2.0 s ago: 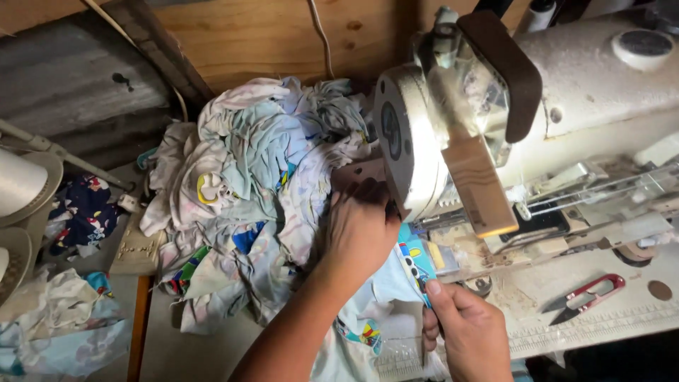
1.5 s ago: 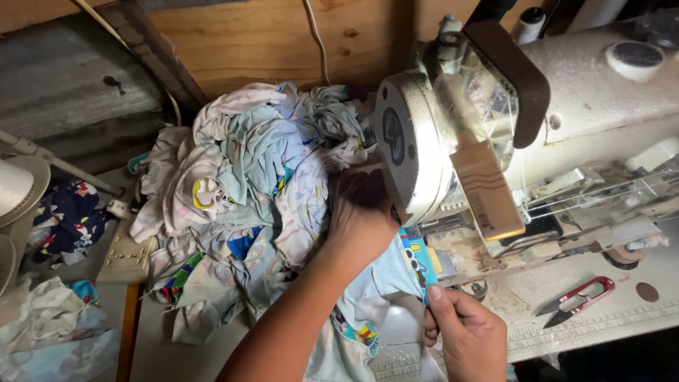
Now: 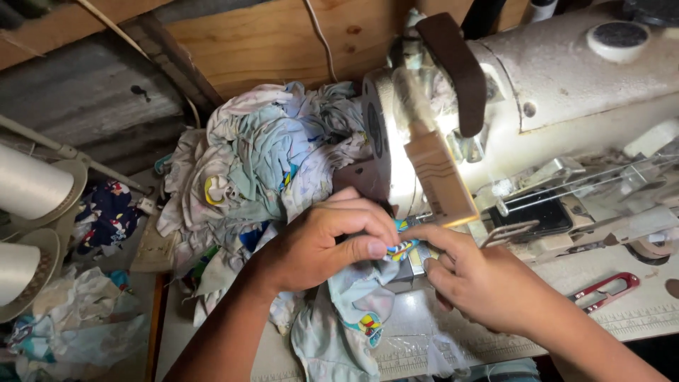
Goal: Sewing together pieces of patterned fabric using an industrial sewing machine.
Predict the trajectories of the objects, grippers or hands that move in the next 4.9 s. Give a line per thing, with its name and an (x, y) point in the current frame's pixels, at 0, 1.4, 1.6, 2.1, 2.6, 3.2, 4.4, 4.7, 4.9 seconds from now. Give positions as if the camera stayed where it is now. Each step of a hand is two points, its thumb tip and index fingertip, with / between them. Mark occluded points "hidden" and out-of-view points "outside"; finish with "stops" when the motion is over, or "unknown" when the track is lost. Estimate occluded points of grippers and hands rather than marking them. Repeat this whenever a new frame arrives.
light blue garment with turquoise patterned trim: (355, 297) (372, 283) (342, 272) (297, 272) (367, 284) (358, 272) (292, 275) (383, 297) (384, 300)
left hand: (387, 245)/(390, 254) (333, 343)/(322, 328) (226, 310)/(228, 275) (406, 267)/(406, 271) (398, 260)/(390, 238) (372, 231)/(377, 219) (420, 291)/(420, 288) (402, 280)/(394, 269) (405, 275)/(392, 265)
right hand: (439, 269)/(407, 241) (420, 333)/(426, 341) (426, 329)/(425, 338) (421, 331)/(421, 323) (425, 330)/(426, 330) (423, 283)/(418, 276) (427, 332)/(422, 347) (421, 328)/(413, 324) (420, 347)/(420, 332)

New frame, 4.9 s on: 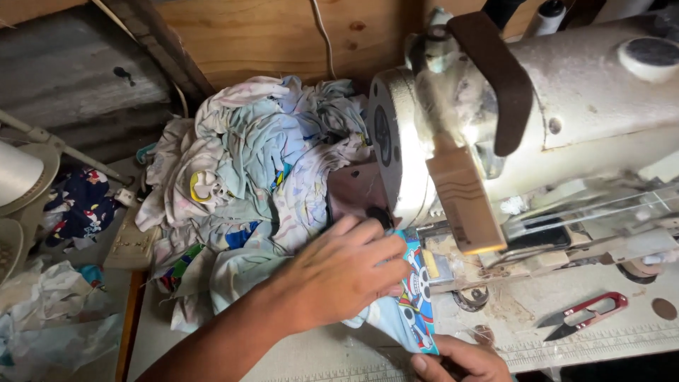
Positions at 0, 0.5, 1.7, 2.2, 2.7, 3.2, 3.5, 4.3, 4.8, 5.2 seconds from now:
light blue garment with turquoise patterned trim: (380, 311) (408, 260) (368, 279) (379, 267) (359, 300) (362, 308) (354, 319) (362, 351) (385, 357) outside
red thread snips: (586, 315) (586, 315) (586, 315) (586, 315) (586, 315) (586, 315) (575, 323) (390, 281) (417, 288) (435, 359)
left hand: (405, 288)/(391, 277) (410, 281)/(379, 285) (428, 310)/(418, 317) (421, 298)/(413, 284) (336, 216)/(347, 198) (376, 217)/(372, 230) (313, 209)/(313, 213) (334, 302)/(327, 317) (364, 346)/(354, 350) (390, 376)/(388, 359)
right hand: (413, 359)/(414, 344) (410, 305)/(404, 286) (429, 306)/(419, 291) (430, 299)/(423, 269) (582, 299)/(564, 314) outside (580, 333)/(558, 302) (386, 282)/(387, 259) (387, 292)/(385, 301) (385, 362)/(390, 362)

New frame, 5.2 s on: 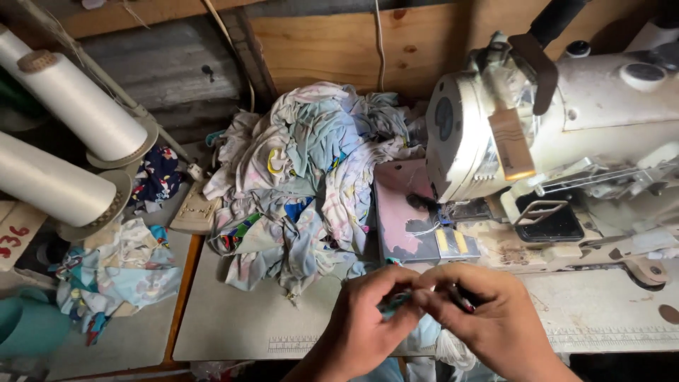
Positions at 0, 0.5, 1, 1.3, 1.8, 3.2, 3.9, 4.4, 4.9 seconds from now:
light blue garment with turquoise patterned trim: (424, 331) (418, 320) (416, 310) (416, 315) (412, 318) (417, 325) (398, 319) (402, 339) (413, 345)
red thread snips: (460, 297) (477, 290) (443, 300) (437, 304) (431, 305) (449, 318) hidden hidden outside
left hand: (426, 297)/(425, 288) (401, 282)/(408, 282) (396, 278)/(399, 286) (397, 287)/(400, 293) (394, 294)/(396, 301) (400, 297)/(409, 304) outside (380, 358)/(391, 357) outside/(426, 381)
right hand: (419, 299)/(423, 300) (458, 297)/(469, 276) (434, 307)/(439, 283) (427, 308)/(433, 285) (421, 310)/(427, 285) (435, 321)/(456, 305) (417, 370)/(418, 364) outside outside

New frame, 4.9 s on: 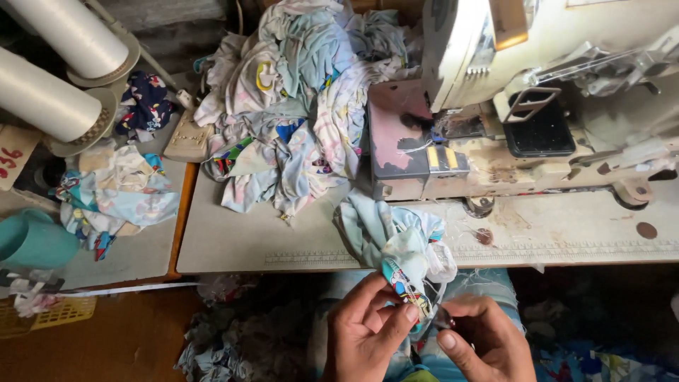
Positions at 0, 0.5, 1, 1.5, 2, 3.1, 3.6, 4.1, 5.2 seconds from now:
light blue garment with turquoise patterned trim: (398, 246) (399, 244) (397, 244) (397, 243) (396, 241) (395, 241) (387, 229) (382, 218) (380, 229)
red thread snips: (440, 322) (448, 319) (447, 313) (446, 315) (449, 313) (446, 303) (481, 234) (422, 241) (423, 262)
left hand: (414, 307)/(408, 277) (425, 310)/(417, 278) (429, 308)/(423, 279) (424, 309)/(423, 285) (419, 302)/(423, 286) (426, 303)/(425, 278) (355, 241)/(347, 201) (361, 225)/(378, 213) (355, 251)/(358, 243)
right hand: (440, 334)/(445, 315) (441, 331)/(452, 314) (447, 320)/(452, 318) (438, 321)/(446, 305) (438, 320)/(450, 307) (440, 315)/(449, 295) (469, 240)/(485, 230) (395, 248)/(394, 232) (406, 270)/(410, 253)

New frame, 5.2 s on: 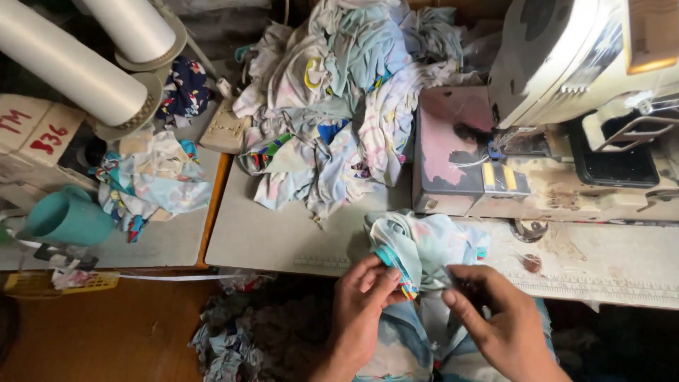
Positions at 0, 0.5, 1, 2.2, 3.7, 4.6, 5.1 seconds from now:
red thread snips: (467, 290) (441, 303) (429, 305) (439, 297) (455, 300) (453, 318) (447, 315)
left hand: (395, 271)/(398, 261) (384, 272)/(370, 234) (393, 284)/(374, 237) (412, 302)/(399, 256) (433, 322)/(438, 280) (418, 305)/(409, 289) (423, 312)/(420, 298)
right hand: (448, 296)/(452, 277) (433, 314)/(435, 295) (421, 317)/(426, 304) (434, 316)/(444, 295) (446, 311)/(456, 293) (440, 328)/(451, 312) (439, 327)/(444, 310)

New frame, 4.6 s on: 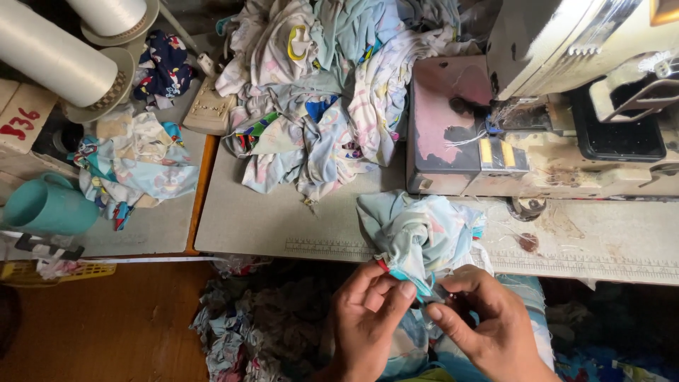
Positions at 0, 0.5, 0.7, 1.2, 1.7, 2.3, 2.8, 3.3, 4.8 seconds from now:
light blue garment with turquoise patterned trim: (421, 236) (420, 235) (418, 235) (417, 235) (416, 238) (433, 238) outside (431, 299) (422, 231)
red thread snips: (446, 300) (439, 298) (439, 296) (442, 294) (598, 231) (641, 220) stops
left hand: (410, 287)/(401, 271) (415, 295)/(412, 280) (415, 294)/(411, 281) (416, 298)/(410, 283) (409, 297)/(425, 287) (354, 220)/(401, 211) unknown
right hand: (433, 310)/(444, 293) (432, 309)/(437, 292) (435, 302)/(442, 293) (435, 301)/(439, 292) (572, 233)/(593, 221) (473, 257)/(464, 234) outside (564, 290)/(554, 293) (478, 278)/(484, 278)

